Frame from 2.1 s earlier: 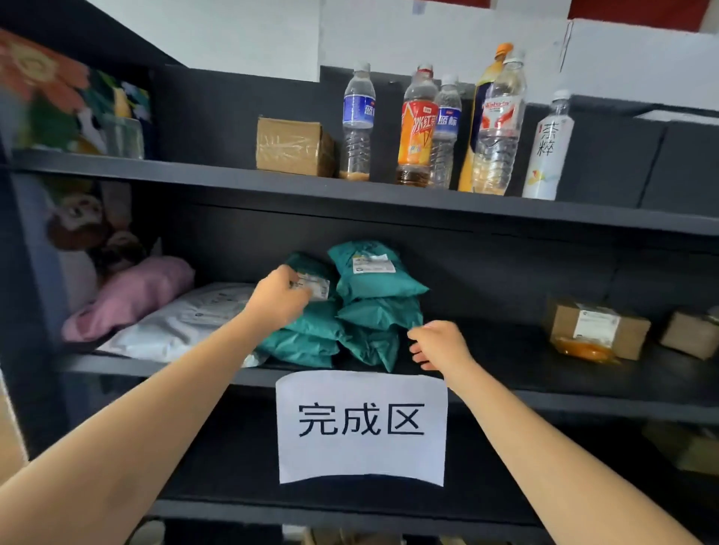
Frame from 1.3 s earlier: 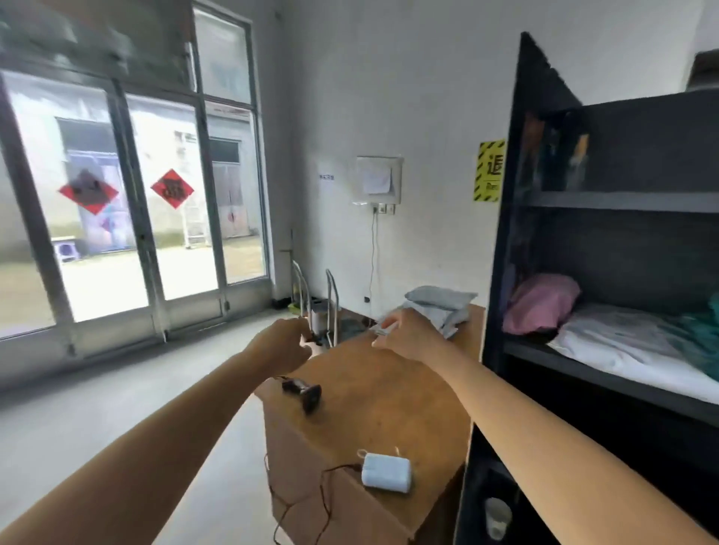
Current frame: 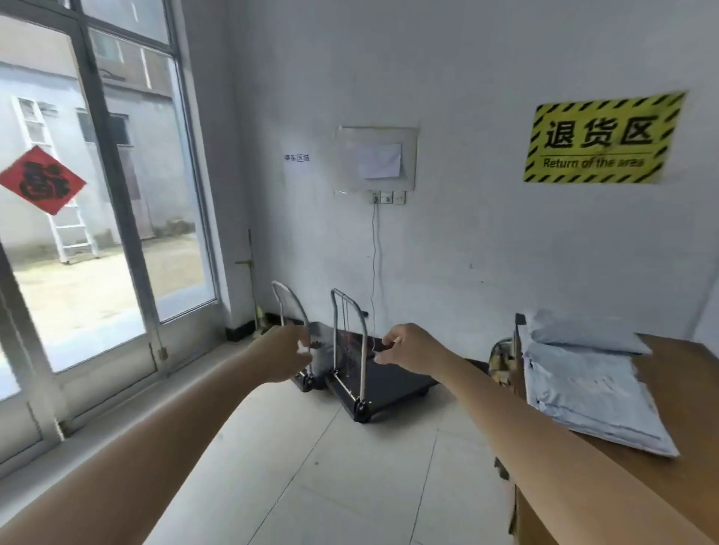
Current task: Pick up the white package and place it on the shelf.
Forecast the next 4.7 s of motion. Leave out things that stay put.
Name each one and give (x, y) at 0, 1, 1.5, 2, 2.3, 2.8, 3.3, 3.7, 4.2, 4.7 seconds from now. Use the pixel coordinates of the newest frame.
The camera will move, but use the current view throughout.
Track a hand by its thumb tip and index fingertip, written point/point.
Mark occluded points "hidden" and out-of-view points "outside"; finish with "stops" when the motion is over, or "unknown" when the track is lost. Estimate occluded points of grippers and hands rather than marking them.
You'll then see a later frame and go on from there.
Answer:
stack of flat white mailer packages: (593, 393) (593, 393) (578, 397) (570, 394) (578, 384) (651, 435) hidden hidden hidden hidden
left hand: (309, 348)/(309, 341) (559, 328)/(565, 328) (572, 371)/(581, 363) (570, 374)/(568, 379) (580, 357)/(587, 373) (642, 370)/(685, 415) unknown
right hand: (377, 357)/(385, 346) (590, 361)/(597, 373) (593, 391)/(611, 434) (590, 393)/(593, 408) (598, 382)/(605, 404) (664, 450)/(710, 503) unknown

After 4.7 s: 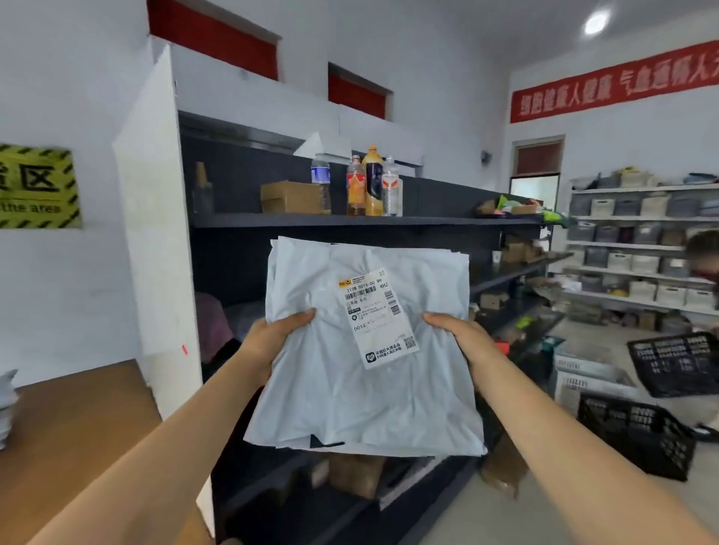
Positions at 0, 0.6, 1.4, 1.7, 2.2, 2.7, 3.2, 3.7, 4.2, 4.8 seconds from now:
stack of flat white mailer packages: (368, 346) (303, 304) (268, 310) (277, 303) stops
left hand: (317, 310)/(307, 314) (259, 289)/(248, 301) (237, 303)/(207, 292) (253, 280)/(248, 280) (270, 340)/(267, 344) outside unknown
right hand: (421, 319)/(421, 316) (336, 280)/(333, 283) (284, 290)/(288, 294) (293, 273)/(293, 275) (302, 327)/(291, 331) outside unknown

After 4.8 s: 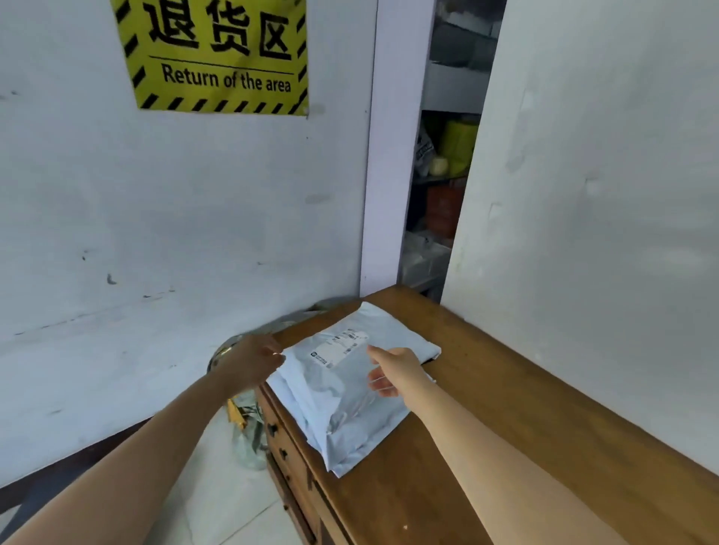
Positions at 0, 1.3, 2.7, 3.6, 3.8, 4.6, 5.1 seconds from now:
stack of plump white mailer packages: (348, 380) (359, 367) hidden hidden hidden outside outside
left hand: (281, 358)/(285, 360) (364, 331)/(366, 348) unknown
right hand: (368, 343)/(372, 362) (393, 363)/(399, 383) unknown

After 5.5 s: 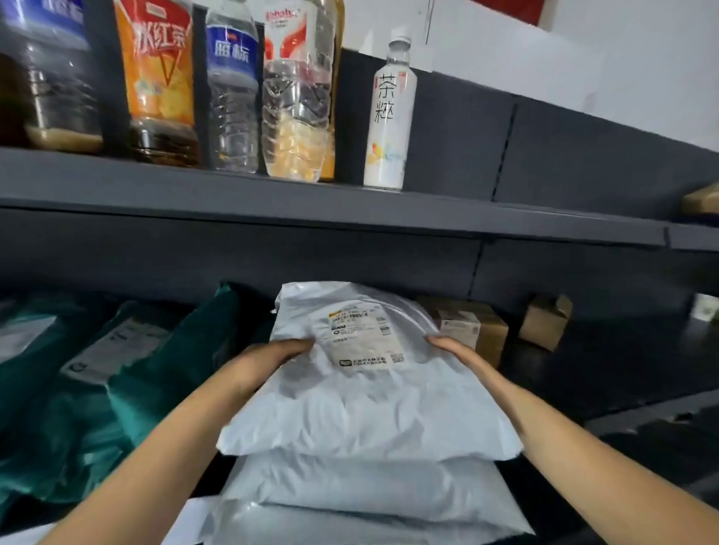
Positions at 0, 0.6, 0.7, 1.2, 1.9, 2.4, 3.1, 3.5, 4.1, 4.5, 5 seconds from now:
stack of plump white mailer packages: (368, 399) (367, 366) (369, 369) (348, 369) (366, 354) stops
green mailer package: (292, 350) (244, 331) (244, 332) (239, 338) (194, 333) (201, 318) (170, 290) (175, 325) (133, 329) (124, 322) (112, 317)
green mailer package: (180, 365) (180, 365) (180, 365) (180, 365) (180, 365) (166, 420) (90, 423) stops
left hand: (317, 343)/(313, 353) (289, 377)/(275, 366) (288, 393)/(273, 366) (249, 379)/(254, 377) (147, 370)/(122, 360) (165, 362)/(84, 365) (120, 269)/(154, 289) (120, 291)/(160, 310) (47, 332)/(97, 332) outside (81, 291)/(88, 259)
right hand: (417, 335)/(408, 344) (401, 306)/(392, 310) (392, 309)/(393, 302) (324, 431)/(331, 316) (180, 321)/(201, 342) (164, 318)/(174, 346) (154, 296)/(159, 301) (197, 317)/(206, 317) (175, 318)/(142, 313) (163, 295)/(126, 316) (172, 279)/(192, 301)

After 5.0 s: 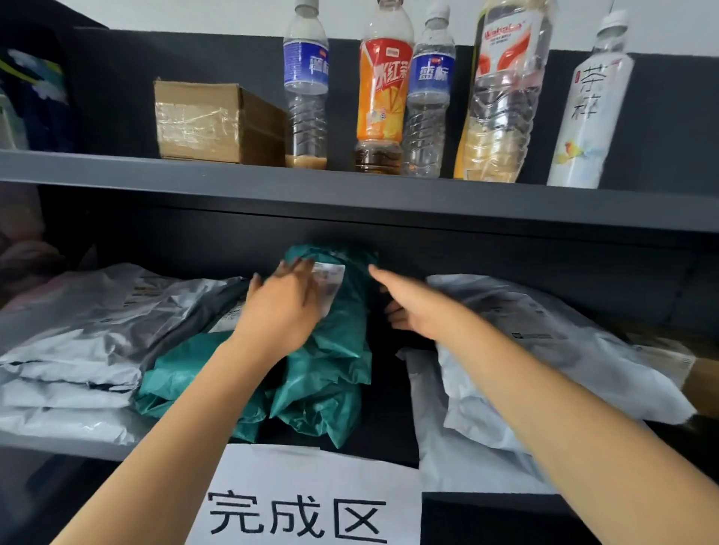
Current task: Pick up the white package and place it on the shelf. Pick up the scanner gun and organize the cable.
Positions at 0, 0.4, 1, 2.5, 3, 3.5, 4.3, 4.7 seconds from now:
stack of plump white mailer packages: (545, 365) (543, 380) (499, 367) (441, 362) (445, 364) (459, 402) hidden hidden
green mailer package: (331, 298) (311, 302) (311, 302) (335, 293) (315, 300) (288, 318) hidden hidden
left hand: (323, 275)/(320, 252) (486, 325)/(464, 351) (437, 326)/(420, 333) (346, 292)/(332, 270) (290, 313)/(313, 300) (119, 419)/(153, 380) unknown
right hand: (369, 272)/(376, 293) (538, 304)/(554, 316) (536, 326)/(519, 330) (426, 302)/(434, 281) (366, 324)/(372, 320) (304, 425)/(306, 387) unknown

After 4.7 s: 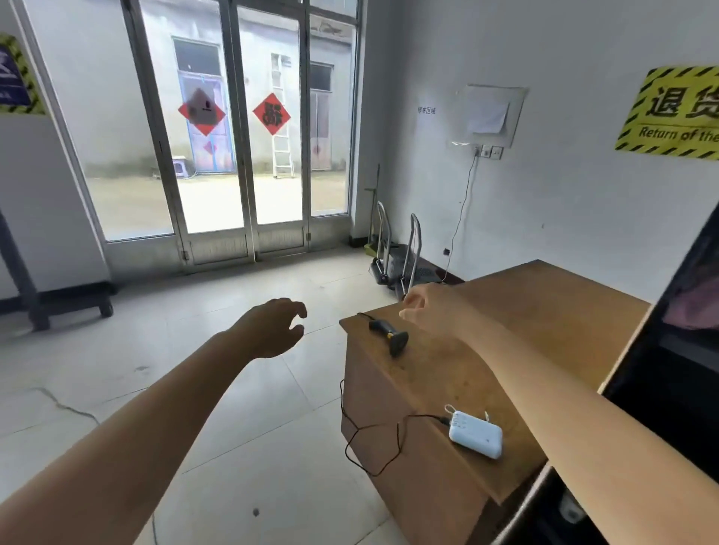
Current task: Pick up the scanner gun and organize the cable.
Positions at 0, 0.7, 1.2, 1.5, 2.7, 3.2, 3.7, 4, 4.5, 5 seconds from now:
black corded scanner gun: (389, 335) (389, 335) (389, 335) (389, 335) (389, 335) (391, 335) (411, 335) (396, 321) (450, 319) (448, 344)
left hand: (301, 322)/(305, 311) (303, 221)/(302, 224) (348, 189)/(351, 191) (402, 185)/(407, 185) (446, 247)/(449, 253) (435, 311)/(437, 320) (406, 314)/(408, 324) (396, 304)/(394, 318) (452, 307)/(449, 315) (453, 332)/(449, 342)
right hand: (399, 312)/(401, 304) (341, 219)/(344, 220) (370, 194)/(375, 195) (420, 191)/(424, 191) (413, 248)/(416, 252) (400, 318)/(390, 338) (413, 321)/(407, 336) (398, 306)/(393, 307) (311, 294)/(312, 307) (419, 295)/(419, 302)

